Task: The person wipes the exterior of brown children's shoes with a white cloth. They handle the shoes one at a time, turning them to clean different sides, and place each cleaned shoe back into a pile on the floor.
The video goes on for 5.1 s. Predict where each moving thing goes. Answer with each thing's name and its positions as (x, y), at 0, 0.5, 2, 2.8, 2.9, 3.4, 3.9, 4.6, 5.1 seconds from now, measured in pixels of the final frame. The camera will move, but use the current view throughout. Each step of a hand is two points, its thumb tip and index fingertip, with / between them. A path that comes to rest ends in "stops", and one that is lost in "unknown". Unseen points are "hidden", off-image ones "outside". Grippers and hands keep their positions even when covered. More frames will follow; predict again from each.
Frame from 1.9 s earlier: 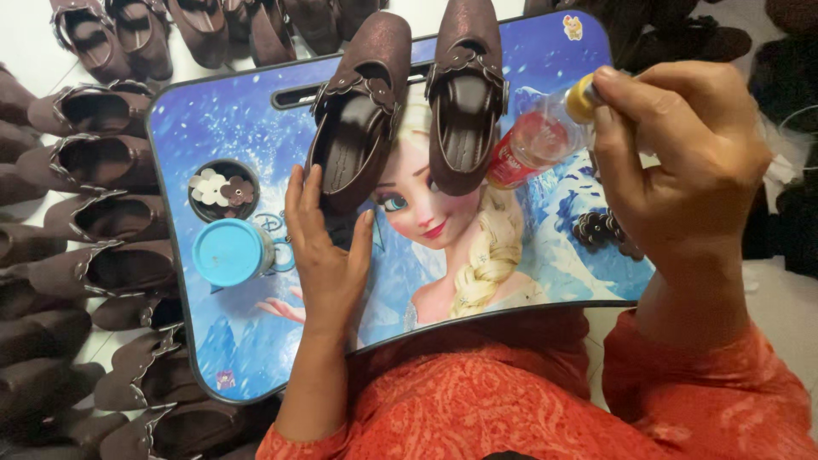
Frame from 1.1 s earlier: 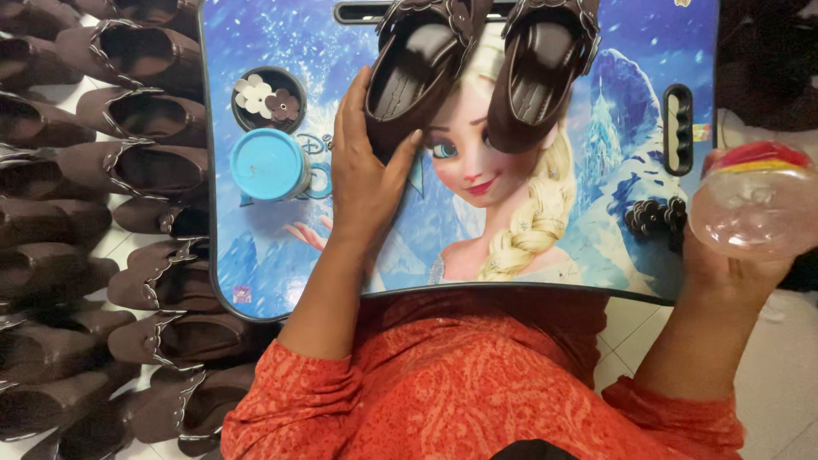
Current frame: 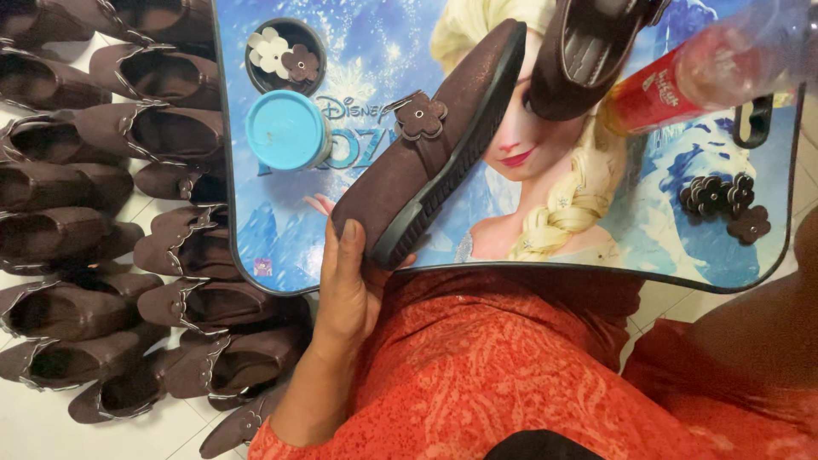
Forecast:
small white cloth: hidden (739, 174) (499, 197) (436, 218) (428, 220) (462, 200) (475, 242) (542, 299) (485, 309)
brown child's shoe with flower strap: (432, 143) (433, 147) (428, 168) (435, 170) (438, 170) (455, 169) (471, 170) (472, 176) (450, 171)
left hand: (346, 224)/(321, 189) (348, 233)/(358, 196) (488, 290)/(415, 236) (480, 296)/(414, 256) (480, 295)/(417, 258) (465, 283)/(483, 270) (480, 297)/(498, 288) (470, 289)/(481, 291) (469, 297)/(457, 271)
right hand: outside (715, 162)/(736, 146) (508, 208)/(505, 195) (447, 209)/(449, 207) (447, 219)/(445, 213) (476, 211)/(473, 195) (501, 247)/(489, 231) (580, 323)/(557, 296) (504, 320)/(491, 305)

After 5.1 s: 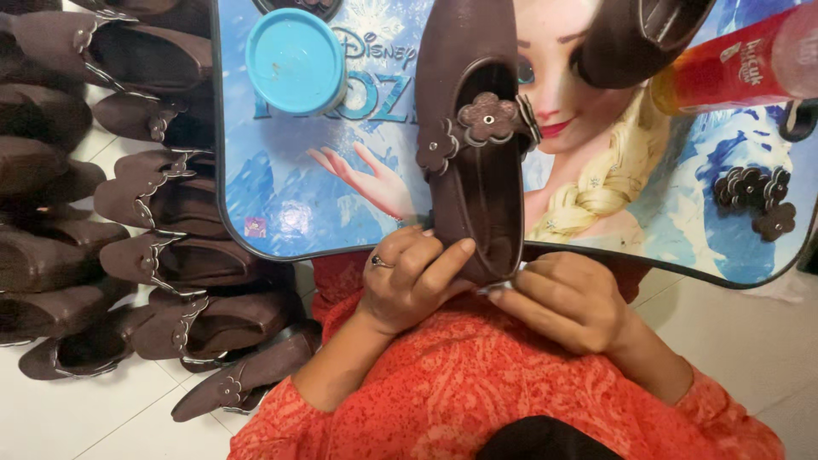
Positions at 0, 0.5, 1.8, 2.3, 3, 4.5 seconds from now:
small white cloth: (496, 287) (545, 124) (463, 271) (622, 166) (558, 207) (506, 165)
brown child's shoe with flower strap: (473, 134) (452, 127) (448, 136) (521, 198) (515, 242) (438, 202)
left hand: (477, 274)/(471, 245) (485, 284)/(451, 223) outside (588, 160)/outside (556, 230)/(545, 117) (367, 52)/(418, 55)
right hand: (513, 300)/(505, 285) (550, 139)/(561, 118) (482, 285)/(472, 269) (612, 176)/(631, 161) (560, 212)/(569, 201) (510, 177)/(507, 157)

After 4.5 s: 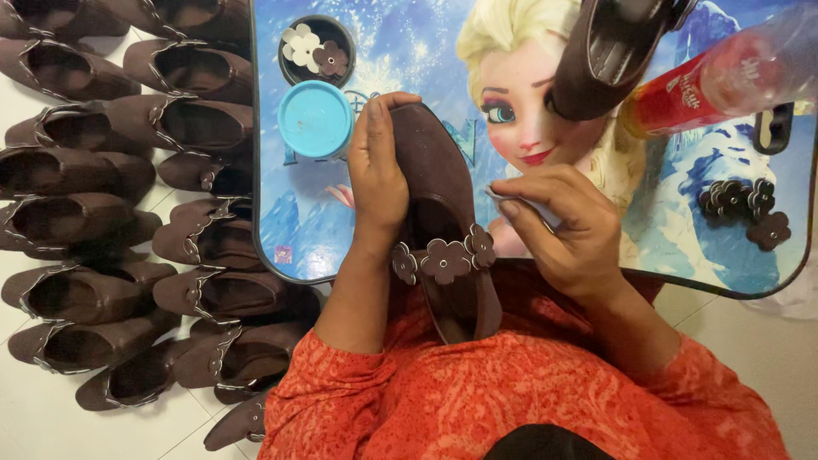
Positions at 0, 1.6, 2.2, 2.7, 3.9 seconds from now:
small white cloth: (498, 193) (529, 220) (485, 236) (447, 210) (479, 247)
brown child's shoe with flower strap: (441, 230) hidden (463, 111) (465, 106) outside
right hand: (503, 204)/(498, 186) (532, 226)/(532, 213) (490, 235)/(476, 231) (455, 225)/(446, 208) (490, 259)/(487, 249)

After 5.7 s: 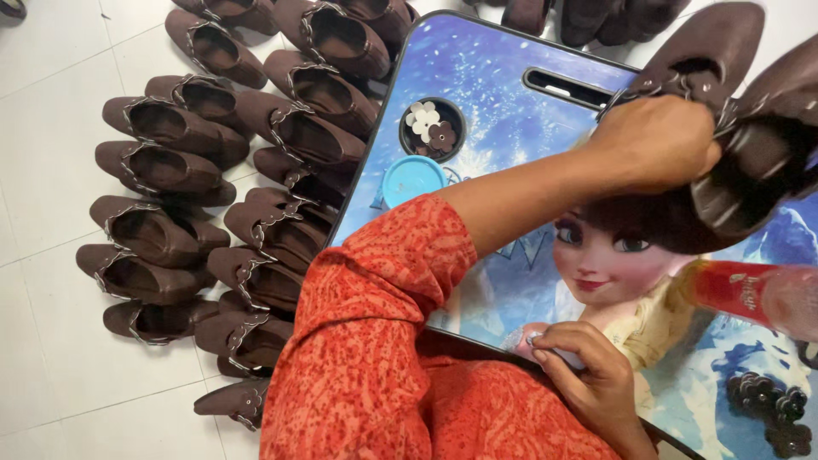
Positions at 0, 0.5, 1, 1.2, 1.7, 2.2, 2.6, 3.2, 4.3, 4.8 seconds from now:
small white cloth: (534, 341) (554, 338) (570, 346) (576, 350) (581, 349) (576, 349) (577, 352) (551, 341) (522, 332) (523, 333)
brown child's shoe with flower strap: (684, 89) (484, 114) (320, 135) (263, 142) (268, 222) (305, 103) (312, 90) (313, 92) (289, 90) (289, 90)
brown child's shoe with flower strap: (760, 147) (515, 116) (327, 93) (263, 85) (259, 162) (311, 55) (319, 37) (304, 34) (300, 40) (300, 40)
brown child's shoe with flower strap: hidden (591, 14) (591, 14) (591, 14) (591, 14) (591, 14) (591, 14) (591, 14) (591, 14) outside
brown child's shoe with flower strap: hidden (660, 3) (660, 3) (660, 3) (660, 3) (660, 3) (660, 3) (660, 3) (660, 3) outside
right hand: (540, 352)/(544, 341) (555, 349)/(560, 338) (577, 353)/(580, 342) (586, 352)/(589, 343) (589, 348)/(592, 340) (586, 350)/(588, 339) (586, 358)/(585, 345) (558, 344)/(562, 330) (528, 339)/(528, 330) (528, 338)/(528, 329)

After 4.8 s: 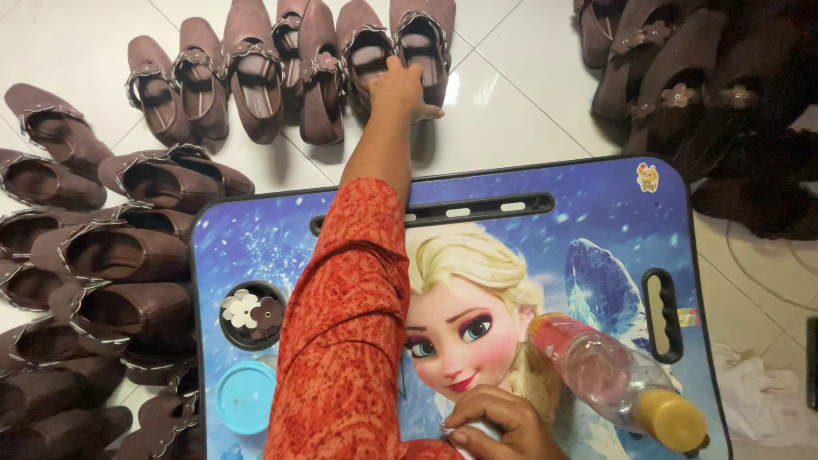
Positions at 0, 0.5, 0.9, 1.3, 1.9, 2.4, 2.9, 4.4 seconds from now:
plastic bottle with red label and yellow cap: (608, 376) (608, 376) (608, 376) (608, 376) (608, 376) (618, 372) (709, 438) (685, 333)
small white cloth: (451, 433) (459, 432) (451, 449) outside (702, 452) (712, 414) hidden (533, 398)
brown child's shoe with flower strap: (366, 57) (382, 148) (345, 320) (343, 325) (342, 311) (347, 340) stops
brown child's shoe with flower strap: (422, 49) (442, 142) (436, 296) (434, 294) (424, 284) (416, 288) (410, 297) (496, 363)
left hand: (452, 111)/(422, 55) (427, 242)/(376, 182) (441, 446)/(423, 411) (428, 439)/(416, 412) (424, 406)/(395, 383) (423, 415)/(401, 398) (421, 411)/(412, 402) (415, 444)/(409, 432)
right hand: (457, 437)/(454, 425) (465, 434)/(459, 422) (464, 458)/(458, 442) outside (708, 451)/(731, 454) (687, 390)/(751, 412) (793, 368)/(760, 359) (541, 407)/(549, 406)

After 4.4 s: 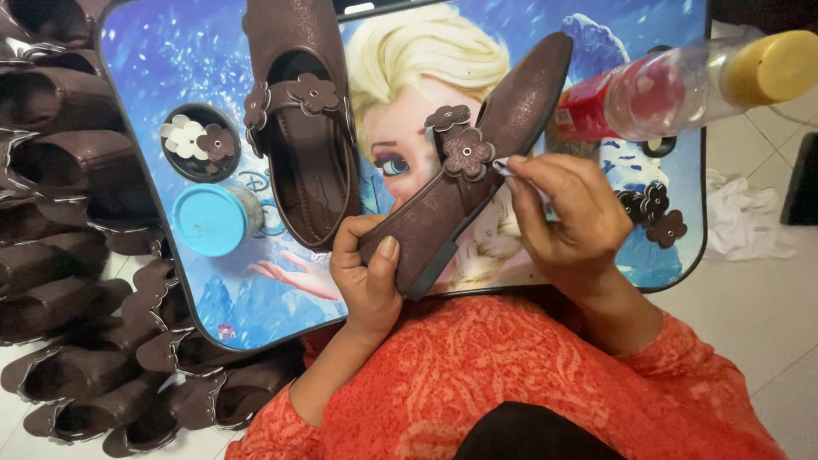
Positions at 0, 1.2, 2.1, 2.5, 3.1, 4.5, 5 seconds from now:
small white cloth: (502, 166) (498, 178) (418, 297) (501, 222) (494, 189) (456, 254) (550, 186)
brown child's shoe with flower strap: (470, 166) (448, 189) (468, 182) (471, 200) (480, 206) (484, 206) (464, 264)
left hand: (391, 241)/(386, 235) (376, 264)/(368, 266) (401, 248)/(391, 253) (428, 299)/(400, 301) (438, 311)/(417, 296) (399, 308)/(392, 254) (365, 297)/(372, 259)
right hand: (511, 179)/(517, 166) (513, 181)/(511, 169) (445, 292)/(433, 280) (515, 225)/(519, 219) (513, 200)/(514, 192) (495, 258)/(476, 246) (564, 192)/(568, 190)

